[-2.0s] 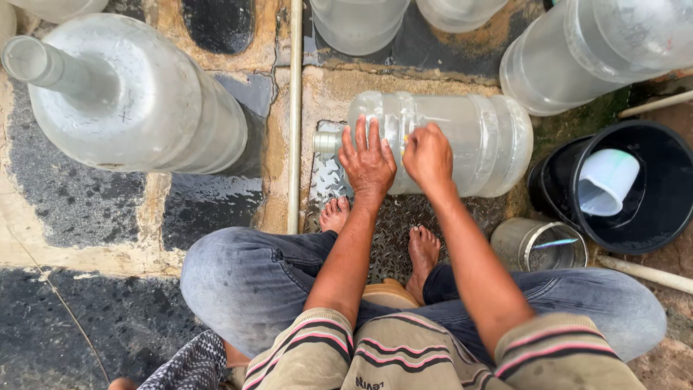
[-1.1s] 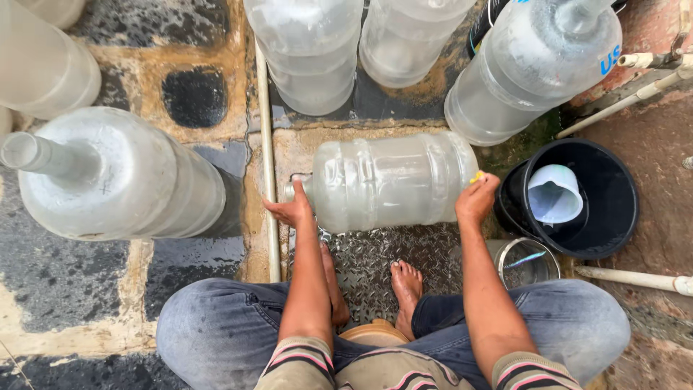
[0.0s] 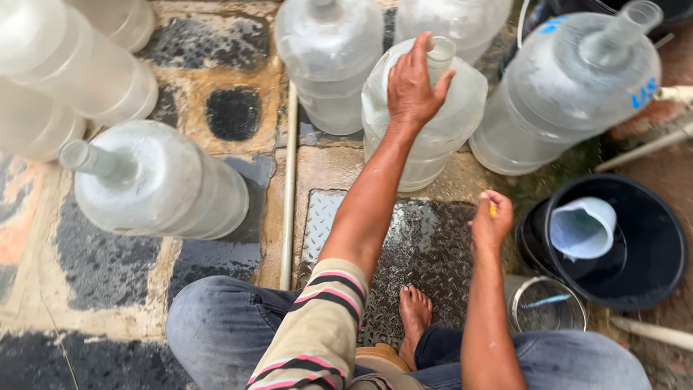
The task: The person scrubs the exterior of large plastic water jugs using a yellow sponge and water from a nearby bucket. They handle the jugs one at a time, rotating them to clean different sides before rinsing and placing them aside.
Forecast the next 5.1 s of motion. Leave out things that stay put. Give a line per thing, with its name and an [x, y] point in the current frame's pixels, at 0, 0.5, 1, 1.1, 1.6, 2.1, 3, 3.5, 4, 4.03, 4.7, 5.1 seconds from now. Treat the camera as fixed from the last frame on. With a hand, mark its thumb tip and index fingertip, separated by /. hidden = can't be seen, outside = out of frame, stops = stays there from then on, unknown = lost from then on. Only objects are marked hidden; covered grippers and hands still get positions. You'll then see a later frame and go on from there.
clear plastic water jug: [422, 117] [416, 67] [418, 45] [448, 126] stops
water jug with blue US lettering: [565, 92] [565, 92] [555, 106] [542, 116] [433, 164] [406, 210] [430, 229] [418, 220] [430, 220] [433, 220] [450, 217] [434, 189]
yellow sponge: [493, 209] [559, 143] [616, 73] [586, 106] hidden hidden hidden hidden hidden hidden hidden hidden
pale plastic mug: [583, 227] [583, 227] [583, 227] [583, 227] [552, 215] [625, 251] [564, 219] [617, 268] stops
left hand: [452, 74]/[424, 32] [451, 24]/outside [466, 6]/outside [478, 47]/outside [396, 191]/[379, 175] [359, 209]/[368, 209] [449, 228]/[434, 200] [408, 211]/[403, 193] [382, 203]/[376, 180] [381, 202]/[373, 180] [341, 212]/[331, 213] [444, 169]/[434, 163]
right hand: [482, 196]/[486, 193] [550, 129]/[557, 126] [589, 55]/[605, 44] [563, 85]/[570, 78] [573, 206]/[592, 199] [608, 264]/[623, 249] [528, 226]/[517, 205] [484, 211]/[498, 197] [427, 201]/[445, 184] [410, 203]/[426, 182] [394, 240]/[403, 213] [450, 164]/[455, 138]

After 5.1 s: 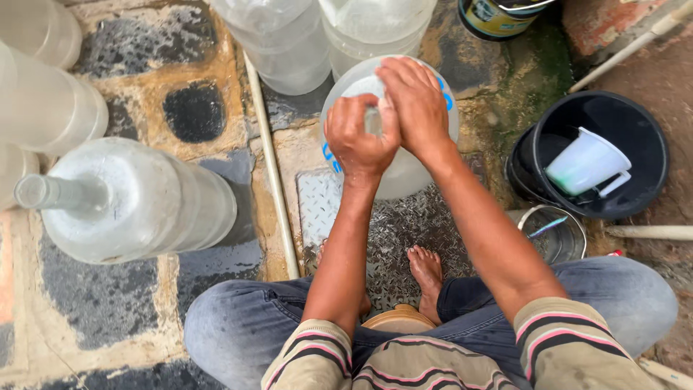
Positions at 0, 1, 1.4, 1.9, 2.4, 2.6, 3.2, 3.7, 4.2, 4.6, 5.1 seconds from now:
water jug with blue US lettering: [390, 130] [377, 183] [369, 181] [374, 187] [373, 182] [381, 177] [398, 170] [396, 167] [395, 168] [396, 166] [387, 172]
yellow sponge: hidden [374, 152] [386, 154] [370, 142] [372, 180] [384, 165] [356, 165] [357, 175] [345, 148] [398, 139] [468, 125]
left hand: [381, 105]/[369, 101] [276, 158]/[259, 151] [269, 164]/[253, 155] [272, 173]/[258, 161] [266, 169]/[255, 158] [274, 177]/[264, 170] [327, 165]/[312, 158] [325, 164]/[312, 157] [325, 163]/[312, 155] [324, 163]/[313, 155] [325, 168]/[313, 161]
right hand: [390, 99]/[388, 70] [385, 177]/[387, 151] [388, 164]/[387, 152] [379, 152]/[377, 136] [379, 177]/[377, 170] [383, 189]/[378, 177] [354, 204]/[358, 175] [351, 181]/[351, 175] [344, 162]/[347, 157] [344, 202]/[340, 177] [442, 142]/[447, 121]

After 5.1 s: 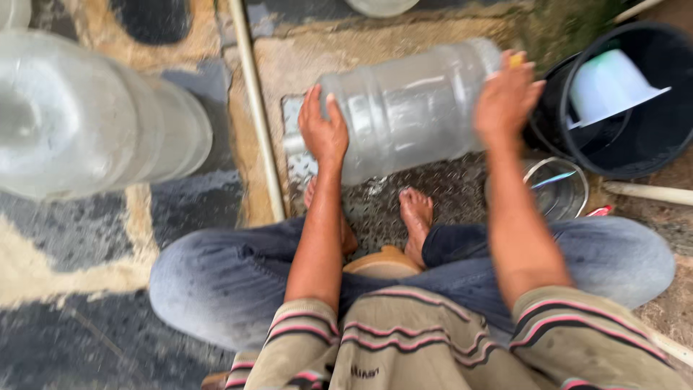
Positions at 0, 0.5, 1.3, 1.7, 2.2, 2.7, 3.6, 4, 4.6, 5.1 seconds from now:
water jug with blue US lettering: [406, 110] [411, 112] [415, 85] [410, 81] [380, 91] [416, 113] [404, 105] [400, 99] [397, 110] [418, 119]
yellow sponge: [515, 61] [515, 70] [521, 76] [521, 77] [501, 78] [532, 87] [482, 91] [478, 75] [445, 76] [448, 43]
left hand: [332, 99]/[318, 88] [355, 105]/[312, 99] [367, 120]/[314, 98] [300, 105]/[293, 109] [383, 41]/[356, 10] [442, 91]/[431, 52] [416, 91]/[409, 62] [414, 84]/[404, 54] [442, 103]/[419, 58] [441, 125]/[450, 84]
right hand: [478, 80]/[490, 52] [514, 87]/[521, 71] [517, 70]/[531, 63] [516, 66]/[528, 58] [515, 71]/[498, 69] [684, 87]/[627, 87] [479, 94]/[475, 75] [472, 82]/[480, 61] [440, 105]/[453, 58] [455, 69]/[463, 19]

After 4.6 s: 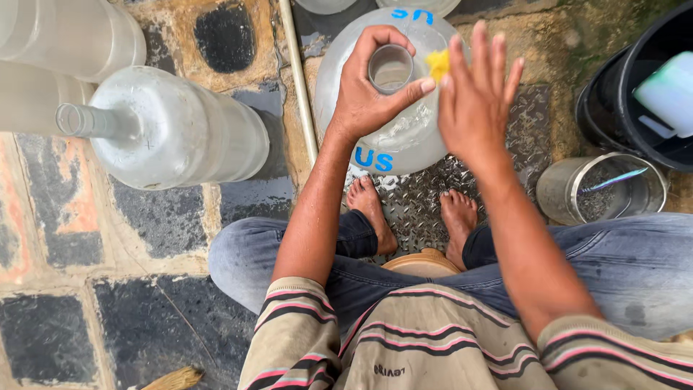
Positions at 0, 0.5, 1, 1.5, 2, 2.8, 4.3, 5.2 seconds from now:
water jug with blue US lettering: [388, 95] [407, 102] [421, 81] [438, 72] [441, 65] [432, 57] [418, 55] [402, 45]
yellow sponge: [437, 64] [436, 34] [463, 53] [448, 92] [434, 125] [502, 48] outside outside
pale plastic mug: [667, 95] [667, 95] [667, 95] [667, 95] [667, 95] [667, 95] outside [654, 90]
left hand: [427, 85]/[401, 48] [429, 105]/[431, 67] [461, 70]/[438, 36] [473, 61]/[452, 20] [473, 38]/[442, 0] [454, 22]/outside outside outside
right hand: [435, 91]/[445, 48] [445, 56]/[448, 11] [445, 118]/[457, 69] [452, 121]/[455, 93] [430, 134]/[453, 88] [518, 57]/[510, 33] outside [684, 14]/outside

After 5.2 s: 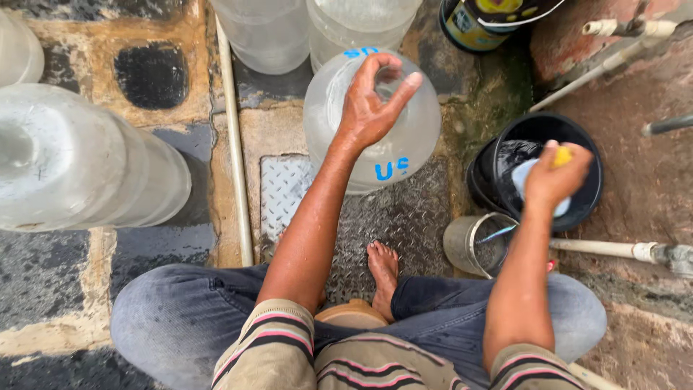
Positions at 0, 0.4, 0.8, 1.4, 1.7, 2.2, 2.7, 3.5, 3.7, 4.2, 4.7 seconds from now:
water jug with blue US lettering: [371, 121] [378, 114] [381, 112] [400, 122] [406, 125] [403, 123] [410, 132] [325, 175] [352, 182] [387, 173] [379, 159]
yellow sponge: [561, 157] [382, 143] [410, 75] [428, 87] [437, 92] [433, 129] [466, 142] [408, 148] [416, 147] [435, 144] [454, 142]
pale plastic mug: [536, 184] [549, 168] stops
left hand: [413, 76]/[399, 62] [388, 71]/[398, 65] [395, 74]/[404, 70] [440, 108]/[422, 71] [440, 106]/[413, 76] [432, 106]/[407, 78] [438, 126]/[424, 99] [216, 155]/[205, 143] [242, 173]/[236, 176] [338, 159]/[325, 141] [334, 183]/[317, 169]
right hand: [547, 138]/[562, 140] [387, 141]/[401, 110] [412, 96]/[420, 62] [410, 142]/[423, 109] [433, 111]/[439, 85] [429, 147]/[438, 120] [453, 155]/[450, 134] [409, 154]/[408, 141] [396, 166]/[405, 151] [394, 161]/[412, 144] [454, 150]/[462, 135]

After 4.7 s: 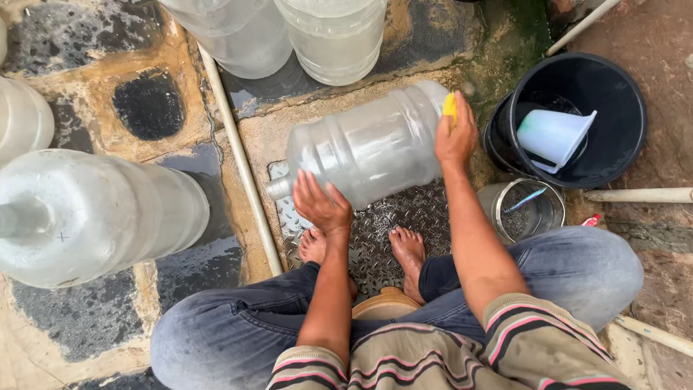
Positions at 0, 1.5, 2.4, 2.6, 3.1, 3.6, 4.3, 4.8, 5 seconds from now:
water jug with blue US lettering: [370, 146] [389, 155] [410, 141] [433, 117] [384, 152] [367, 156] [367, 179] [365, 184] [364, 188]
yellow sponge: [449, 106] [439, 99] [518, 117] [495, 110] [373, 152] [342, 161] [379, 174] [385, 193] [383, 193]
left hand: [329, 183]/[307, 173] [348, 210]/[332, 205] [323, 155]/[309, 150] [326, 165]/[335, 154] [363, 181]/[310, 133] [351, 171]/[334, 156] [351, 194]/[354, 158] [343, 185]/[346, 179] [330, 184]/[336, 182]
right hand: [452, 116]/[458, 96] [423, 110]/[437, 93] [497, 108]/[526, 100] [474, 119]/[487, 89] [396, 159]/[388, 108] [365, 175]/[355, 141] [405, 152]/[394, 127] [393, 181]/[386, 140] [392, 168]/[376, 151]

